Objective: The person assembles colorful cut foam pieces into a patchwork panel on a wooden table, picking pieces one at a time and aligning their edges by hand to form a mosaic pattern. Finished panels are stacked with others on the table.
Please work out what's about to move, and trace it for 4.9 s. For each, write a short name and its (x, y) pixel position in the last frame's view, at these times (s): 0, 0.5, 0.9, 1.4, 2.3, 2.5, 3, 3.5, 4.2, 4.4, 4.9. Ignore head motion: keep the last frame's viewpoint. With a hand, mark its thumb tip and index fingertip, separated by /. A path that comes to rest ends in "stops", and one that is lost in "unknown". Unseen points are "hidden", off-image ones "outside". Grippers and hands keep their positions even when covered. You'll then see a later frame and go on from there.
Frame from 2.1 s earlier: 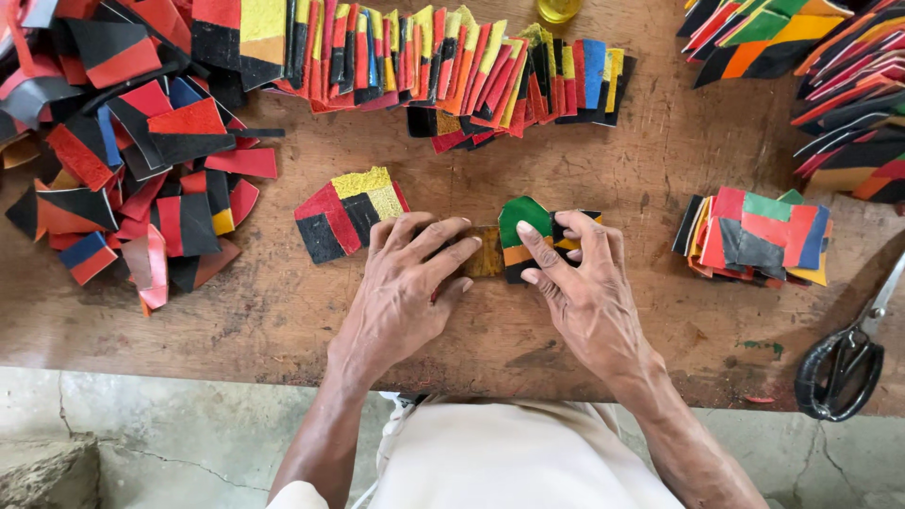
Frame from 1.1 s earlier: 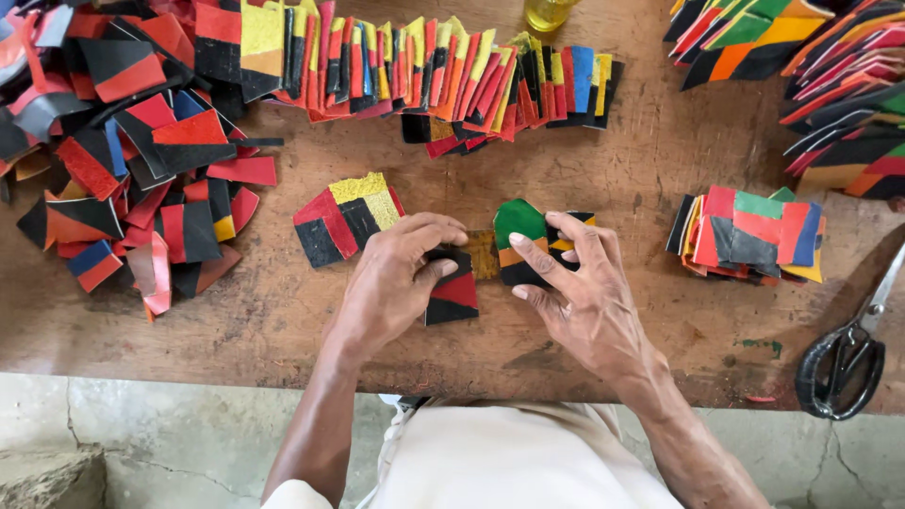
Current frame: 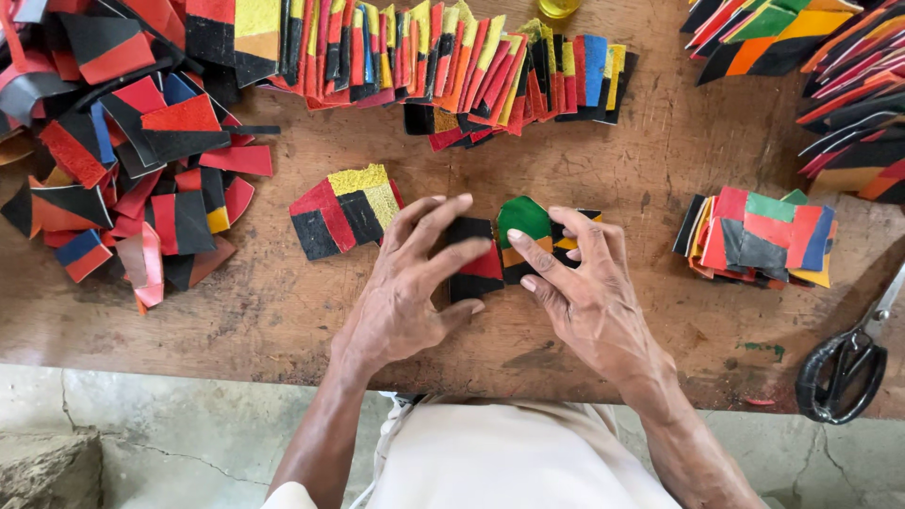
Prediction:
black foam piece with red triangle: (475, 259) (476, 258) (480, 255) (483, 257) (480, 268) (480, 254) (497, 244) (498, 245) (497, 230) (506, 237) (508, 228)
green, orange and black foam panel with yellow triangle: (544, 240) (544, 242) (545, 241) (551, 241) (539, 261) (546, 251) (565, 246) (562, 244) (576, 203) (587, 205) (596, 211)
left hand: (475, 311)/(484, 239) (474, 310)/(486, 259) (478, 309)/(492, 245) (478, 317)/(469, 205) (487, 262)/(471, 217) (498, 263)/(483, 209) (523, 240)/(519, 206) (516, 238)/(512, 201) (505, 213)/(499, 180) (521, 233)/(517, 189) (527, 228)/(513, 178)
right hand: (525, 285)/(511, 239) (528, 287)/(511, 239) (528, 284)/(511, 238) (534, 281)/(515, 239) (524, 246)/(531, 189) (532, 244)/(529, 213) (547, 234)/(545, 218) (537, 234)/(542, 217) (616, 259)/(572, 194) (568, 238)/(576, 204) (559, 227)/(585, 191)

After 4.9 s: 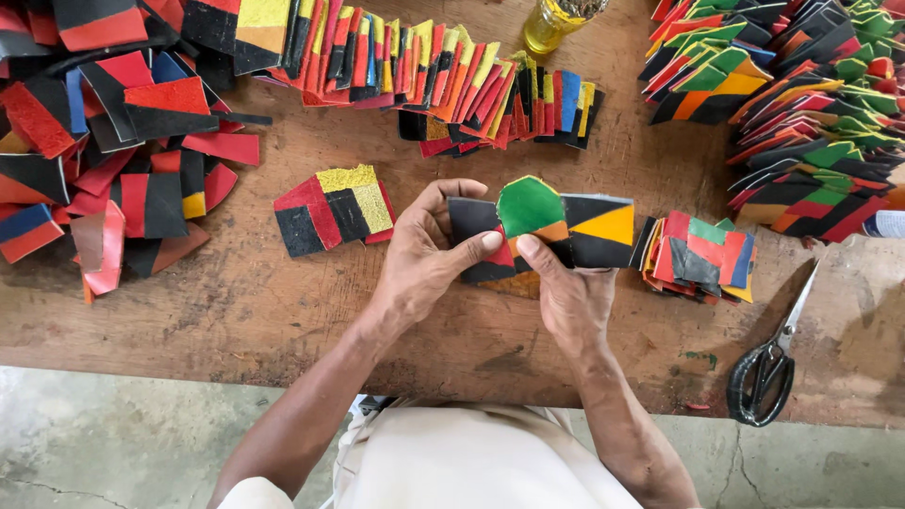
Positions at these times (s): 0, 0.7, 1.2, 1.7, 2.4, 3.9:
black foam piece with red triangle: (481, 239) (478, 241) (474, 231) (475, 232) (472, 220) (489, 280)
green, orange and black foam panel with yellow triangle: (561, 228) (563, 226) (559, 222) (559, 225) (560, 218) (568, 285)
left hand: (499, 239)/(487, 193) (499, 255)/(493, 211) (498, 250)/(492, 207) (498, 249)/(491, 213) (500, 253)/(494, 211) (493, 279)/(501, 258)
right hand: (527, 242)/(551, 210) (528, 251)/(535, 226) (524, 253)/(523, 235) (525, 256)/(530, 237) (522, 256)/(525, 243) (573, 301)/(586, 276)

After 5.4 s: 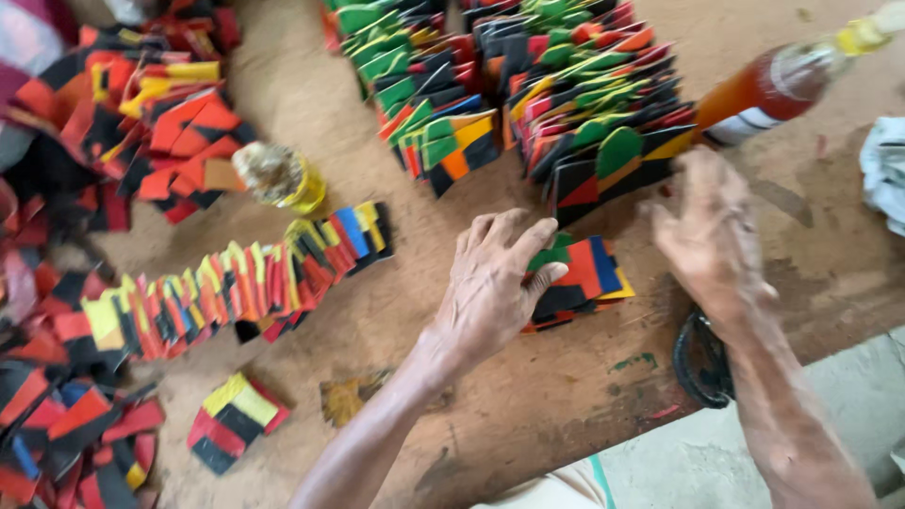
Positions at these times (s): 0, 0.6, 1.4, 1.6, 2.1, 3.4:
multicolored patchwork foam panel: (233, 421) (248, 411) (271, 449) (298, 473) (469, 360) (404, 382)
small black and red striped foam piece: (277, 414) (277, 414) (277, 414) (277, 414) (307, 387) hidden
amber rectangular plate: (361, 396) (390, 395) (398, 381) (387, 393) (387, 393) hidden
left hand: (562, 273)/(554, 221) (296, 403)/(277, 372) (324, 458)/(304, 460) (350, 489)/(335, 489) (318, 387)/(282, 349) (421, 412)/(399, 366)
right hand: (645, 207)/(675, 162) (471, 373)/(459, 345) (420, 357)/(409, 336) (416, 354)/(395, 333) (504, 348)/(492, 308) (499, 339)/(479, 317)

